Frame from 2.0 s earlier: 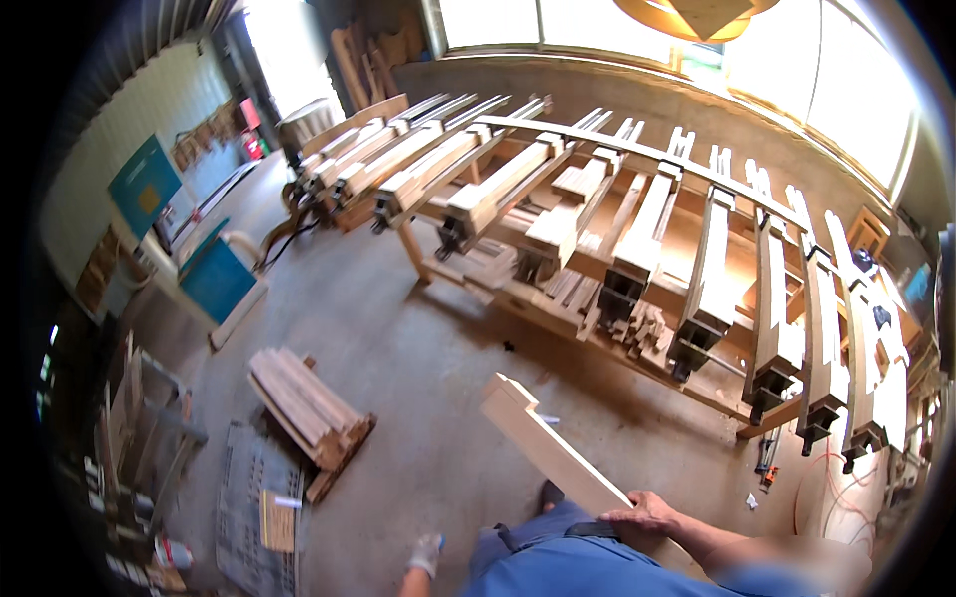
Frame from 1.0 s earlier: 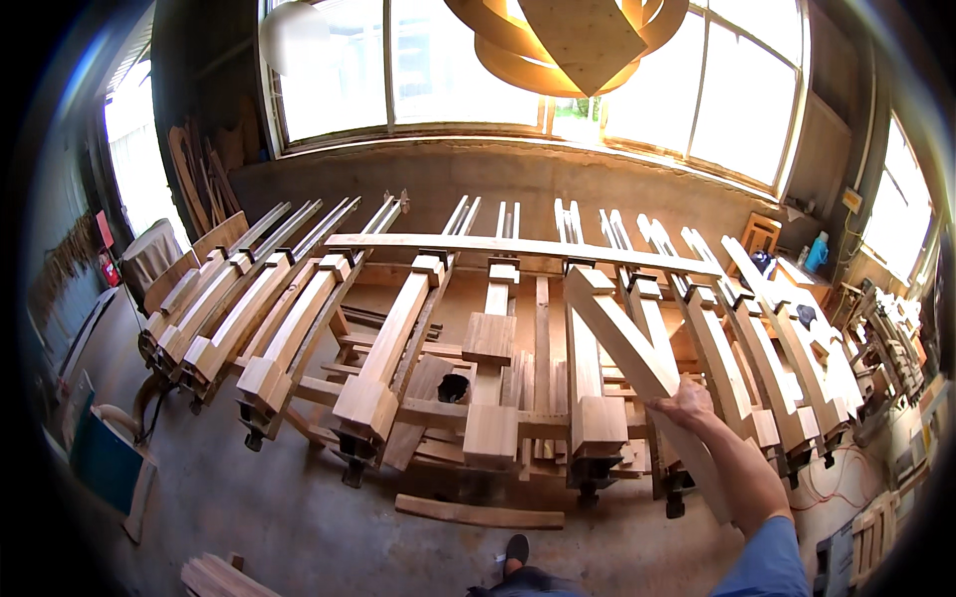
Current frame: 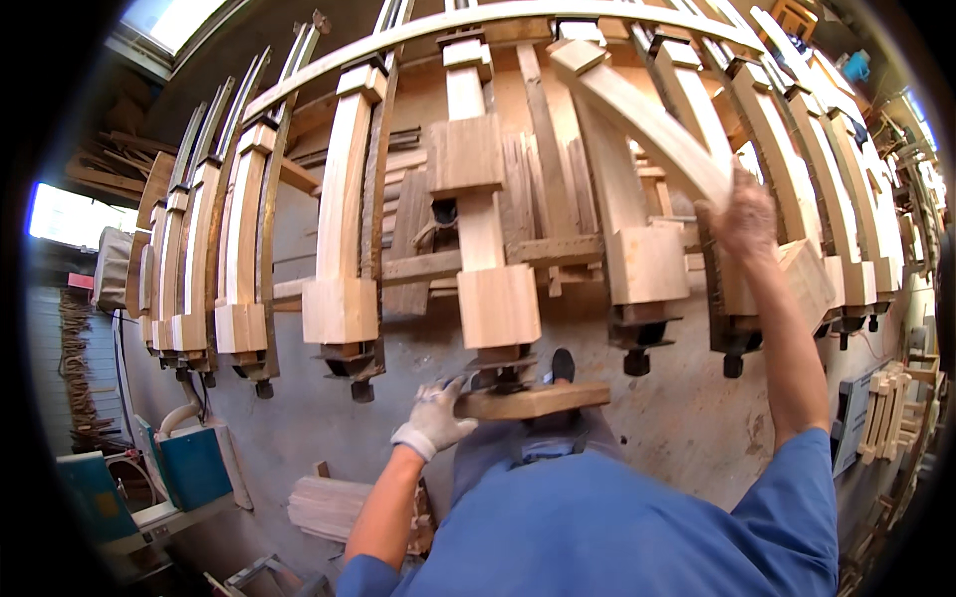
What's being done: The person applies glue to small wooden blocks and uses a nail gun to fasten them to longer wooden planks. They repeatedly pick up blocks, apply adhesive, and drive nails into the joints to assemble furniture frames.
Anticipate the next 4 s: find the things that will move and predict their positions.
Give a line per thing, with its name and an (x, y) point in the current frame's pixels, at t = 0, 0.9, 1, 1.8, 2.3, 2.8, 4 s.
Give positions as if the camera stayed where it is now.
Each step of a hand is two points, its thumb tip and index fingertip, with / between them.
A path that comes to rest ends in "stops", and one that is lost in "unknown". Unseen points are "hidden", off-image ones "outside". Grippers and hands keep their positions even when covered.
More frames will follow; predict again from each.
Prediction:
curved wooden clamp crank handle: (530, 400) (534, 405) (532, 406) (510, 403) (514, 405) (509, 404) (496, 417)
flat square wooden block: (465, 155) (465, 155) (465, 155) (465, 155) (471, 151) (575, 185) (620, 186)
left hand: (470, 418)/(457, 376) (477, 414)/(479, 391) (484, 410)/(485, 388) (417, 341)/(412, 323) (496, 164)/(431, 124) (582, 217)/(560, 143) (508, 302)/(505, 251)
right hand: (702, 203)/(734, 164) (596, 381)/(600, 392) (588, 391)/(599, 397) (462, 431)/(445, 403) (589, 395)/(625, 379) (577, 374)/(583, 377) (482, 432)/(488, 391)

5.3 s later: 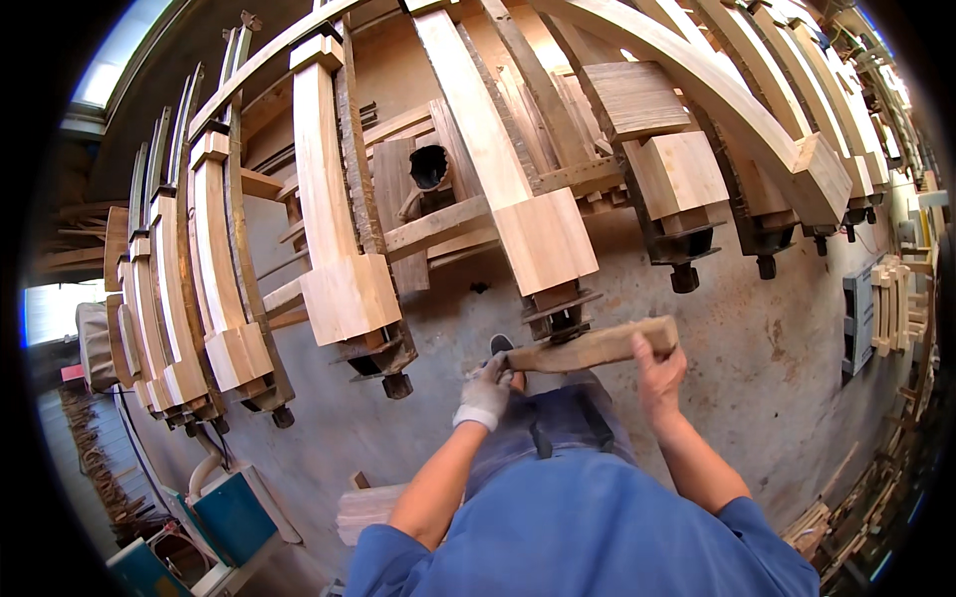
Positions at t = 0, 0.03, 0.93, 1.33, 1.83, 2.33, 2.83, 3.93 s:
long wooden leg with block ends: (490, 142) (490, 142) (493, 132) (487, 129) (505, 126) (585, 253) (771, 287) (826, 397)
curved wooden clamp crank handle: (587, 349) (586, 349) (576, 369) (576, 369) (576, 369) (576, 369) hidden hidden
left hand: (506, 375)/(500, 355) (508, 373)/(502, 354) (522, 332)/(505, 300) (541, 322)/(534, 305) (504, 231)/(506, 216) (548, 206)/(582, 196) (834, 357)/(833, 309) (852, 398)/(848, 389)
right hand: (631, 344)/(645, 321) (620, 354)/(641, 326) (519, 284)/(591, 202) (521, 271)/(582, 190) (589, 285)/(659, 179) (694, 463)/(768, 390) (822, 435)/(805, 400) (760, 490)/(752, 471)

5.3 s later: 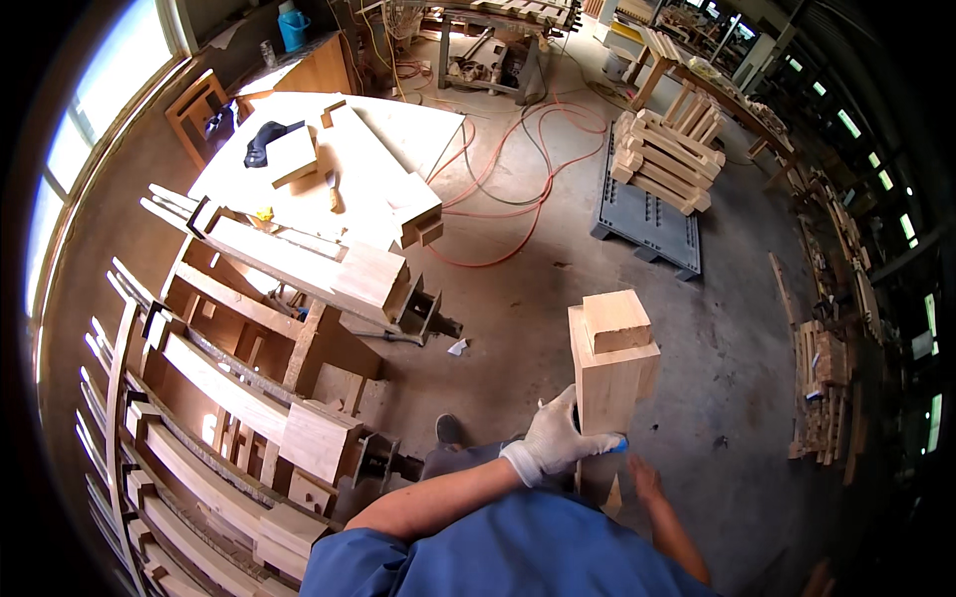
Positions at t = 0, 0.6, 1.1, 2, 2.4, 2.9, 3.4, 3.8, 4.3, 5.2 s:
long wooden leg with block ends: (605, 403) (603, 383) (606, 382) (601, 387) (601, 388) (607, 336) (436, 274) (355, 271) (294, 239) (279, 224)
left hand: (619, 444)/(600, 394) (620, 410)/(587, 368) (621, 411)/(586, 368) (613, 414)/(586, 372) (613, 416)/(593, 376) (604, 408)/(582, 361) (519, 362)/(508, 330) (355, 288)/(370, 281) (266, 228)/(288, 230) (264, 312)/(269, 309)
right hand: (634, 457)/(629, 460) (611, 416)/(598, 398) (612, 416)/(599, 401) (605, 419)/(597, 404) (605, 421)/(598, 406) (622, 362)/(612, 377) (537, 381)/(538, 305) (547, 356)/(536, 259) (384, 291)/(371, 210) (459, 356)/(453, 307)

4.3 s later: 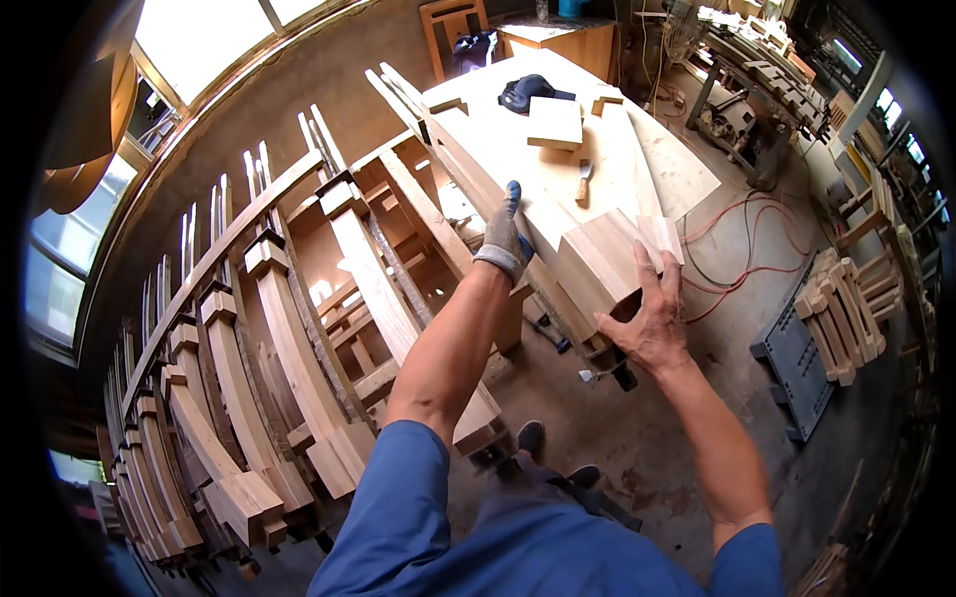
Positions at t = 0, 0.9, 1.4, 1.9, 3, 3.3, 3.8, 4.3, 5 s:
long wooden leg with block ends: (209, 451) (209, 451) (209, 451) (209, 451) (231, 430) (232, 416) (201, 491) (192, 487) (198, 466)
long wooden leg with block ends: (530, 209) (520, 184) stops
left hand: (514, 185)/(528, 196) (479, 266)/(480, 263) (452, 550)/(445, 535) unknown
right hand: (607, 322)/(642, 247) (622, 411)/(648, 369) (549, 540)/(546, 519) unknown

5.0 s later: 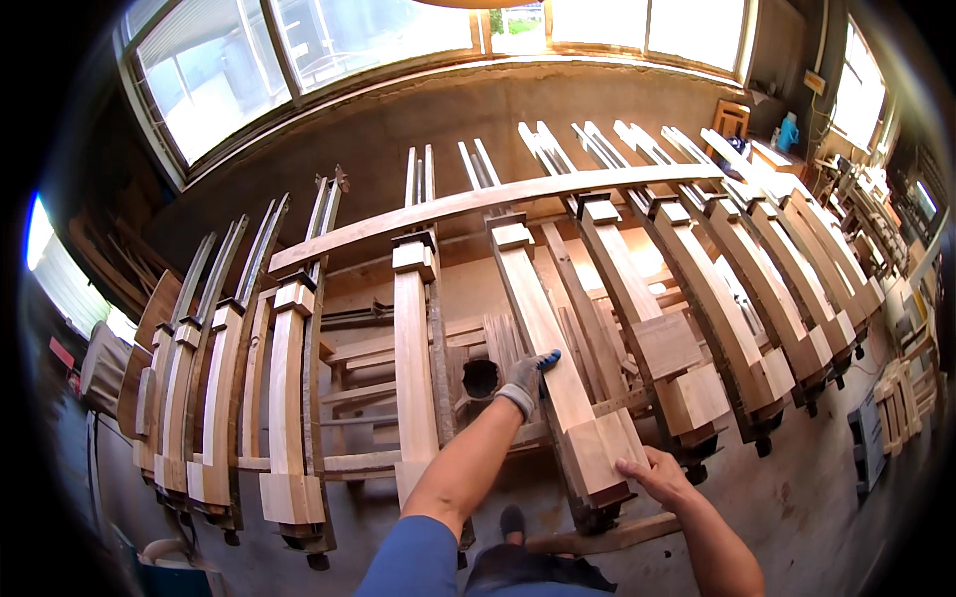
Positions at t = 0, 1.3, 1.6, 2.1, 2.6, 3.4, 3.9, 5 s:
long wooden leg with block ends: (559, 366) (559, 384) (557, 385) (558, 381) (545, 365) (543, 380) (555, 384) (550, 378)
curved wooden clamp crank handle: (605, 539) (605, 539) (605, 539) (605, 539) (605, 539) (581, 549) (580, 563) (591, 562)
left hand: (553, 353)/(559, 355) (566, 354)/(522, 335) (561, 355)/(519, 336) (558, 358)/(512, 338) (557, 365)/(516, 346) (560, 357)/(511, 335) stops
right hand: (615, 469)/(627, 455) (623, 483)/(632, 463) (618, 479)/(624, 464) (620, 483)/(623, 468) (618, 481)/(623, 468) (656, 521)/(656, 505) (624, 518)/(624, 510) (610, 531)/(605, 518)

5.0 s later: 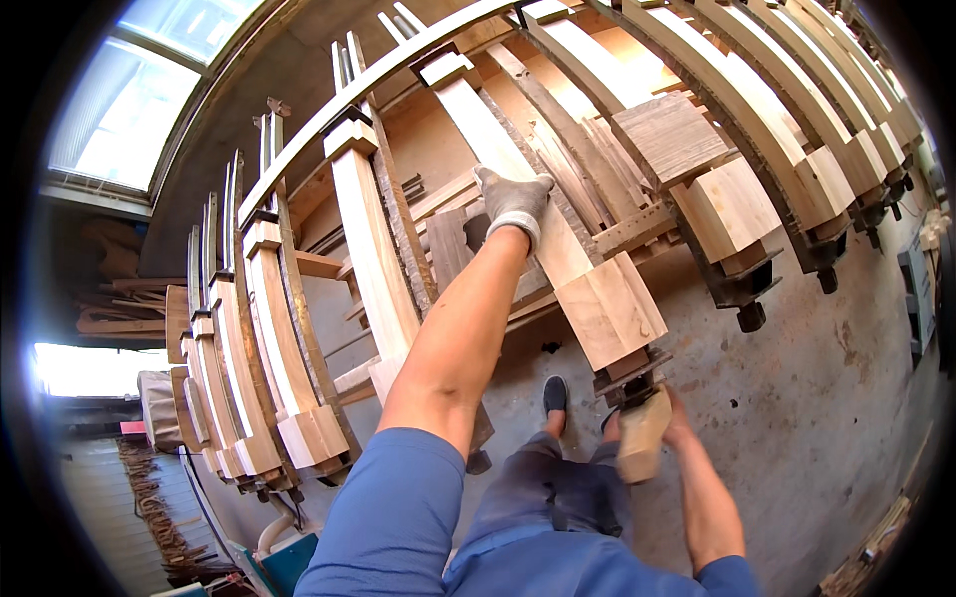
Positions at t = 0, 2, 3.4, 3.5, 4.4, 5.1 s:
long wooden leg with block ends: (538, 213) (546, 233) (541, 211) stops
curved wooden clamp crank handle: (645, 430) (652, 414) (536, 479) (518, 475) (492, 440) hidden
left hand: (546, 180)/(479, 169) (546, 185)/(483, 177) (486, 498)/(485, 475) (469, 493)/(469, 472) (558, 510)/(561, 493) (666, 450)/(661, 434)
right hand: (660, 392)/(653, 374) (736, 357)/(735, 365) (603, 432)/(609, 425) (582, 430)/(592, 418) (658, 526)/(651, 535) (711, 545)/(705, 546)

